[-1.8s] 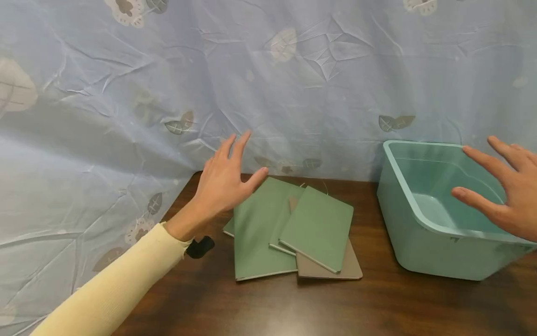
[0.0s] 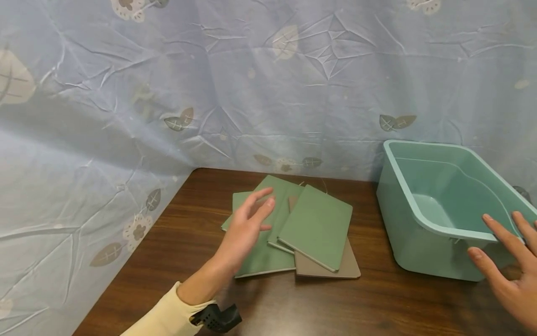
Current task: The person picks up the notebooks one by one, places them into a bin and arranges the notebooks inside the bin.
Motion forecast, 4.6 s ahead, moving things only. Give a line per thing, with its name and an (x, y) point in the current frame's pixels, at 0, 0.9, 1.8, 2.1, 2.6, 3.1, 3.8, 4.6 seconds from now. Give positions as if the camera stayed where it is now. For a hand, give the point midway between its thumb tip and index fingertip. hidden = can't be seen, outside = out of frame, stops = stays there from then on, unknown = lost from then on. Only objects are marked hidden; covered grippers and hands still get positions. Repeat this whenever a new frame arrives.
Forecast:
small green notebook: (316, 227) (316, 227) (321, 227) (323, 228) (320, 222) (323, 203) (335, 176) (357, 160)
left hand: (264, 193) (279, 209) (285, 220) (286, 222) (283, 218) (284, 202) (295, 178) (312, 164)
right hand: (464, 224) (474, 226) (473, 227) (476, 228) (479, 227) stops

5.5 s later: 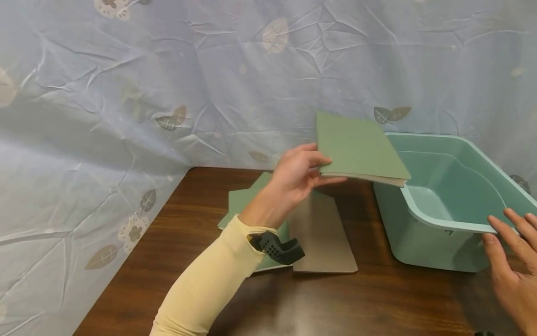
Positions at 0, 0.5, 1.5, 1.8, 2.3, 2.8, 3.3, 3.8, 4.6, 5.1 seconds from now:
small green notebook: (358, 147) (370, 142) (403, 148) (408, 150) (418, 152) (419, 154) (434, 156) (439, 160) (453, 175) (425, 215)
left hand: (313, 152) (326, 145) (367, 150) (375, 152) (384, 156) (385, 156) (399, 159) (400, 161) (400, 145) (403, 144)
right hand: (475, 221) (475, 222) (478, 235) stops

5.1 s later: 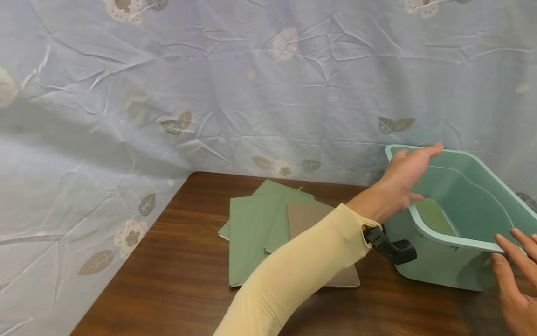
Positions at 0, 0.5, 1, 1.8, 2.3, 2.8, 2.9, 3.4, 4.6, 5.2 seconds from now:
left hand: (411, 149) (427, 174) (365, 180) (314, 184) (299, 191) (293, 190) (291, 189) (275, 188) (281, 226) (286, 232)

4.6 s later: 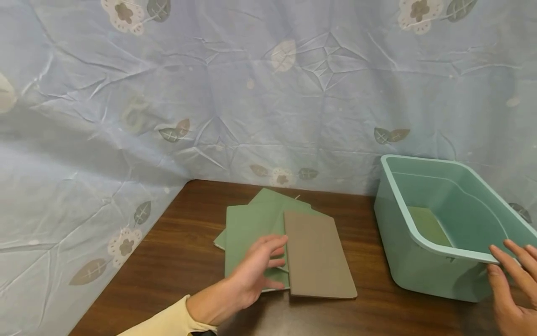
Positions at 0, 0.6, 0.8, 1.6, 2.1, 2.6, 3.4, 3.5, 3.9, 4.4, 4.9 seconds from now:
brown notebook: (318, 254) (318, 254) (318, 254) (318, 254) (318, 252) (320, 254) (321, 254) (321, 254) (321, 256) (325, 257) (329, 250)
left hand: (277, 234) (281, 240) (280, 240) (279, 241) (280, 254) (281, 260) (295, 279) (295, 278) (289, 277) (294, 265) (296, 253)

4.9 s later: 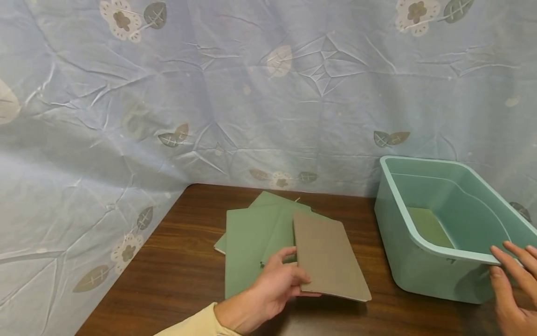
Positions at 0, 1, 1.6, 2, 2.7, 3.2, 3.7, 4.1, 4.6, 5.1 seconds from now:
brown notebook: (328, 255) (333, 192) (342, 177) (353, 171) (359, 166) (378, 167) (396, 168) (411, 170) (429, 175) (436, 177)
left hand: (295, 258) (302, 199) (314, 182) (325, 177) (330, 170) (350, 171) (370, 171) (384, 171) (400, 174) (405, 179)

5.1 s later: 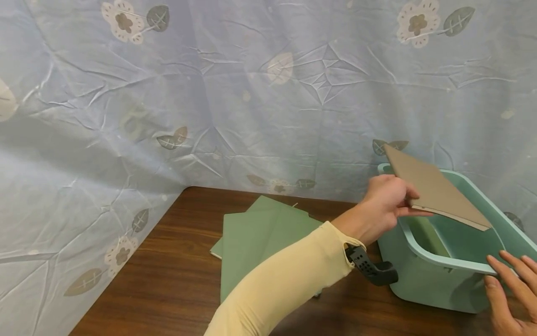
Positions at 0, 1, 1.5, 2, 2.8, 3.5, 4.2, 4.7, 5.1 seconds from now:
brown notebook: (435, 188) (450, 190) (429, 236) stops
left hand: (403, 188) (420, 189) (400, 160) (403, 156) (410, 177) (379, 186) (317, 197) (271, 204) (251, 207)

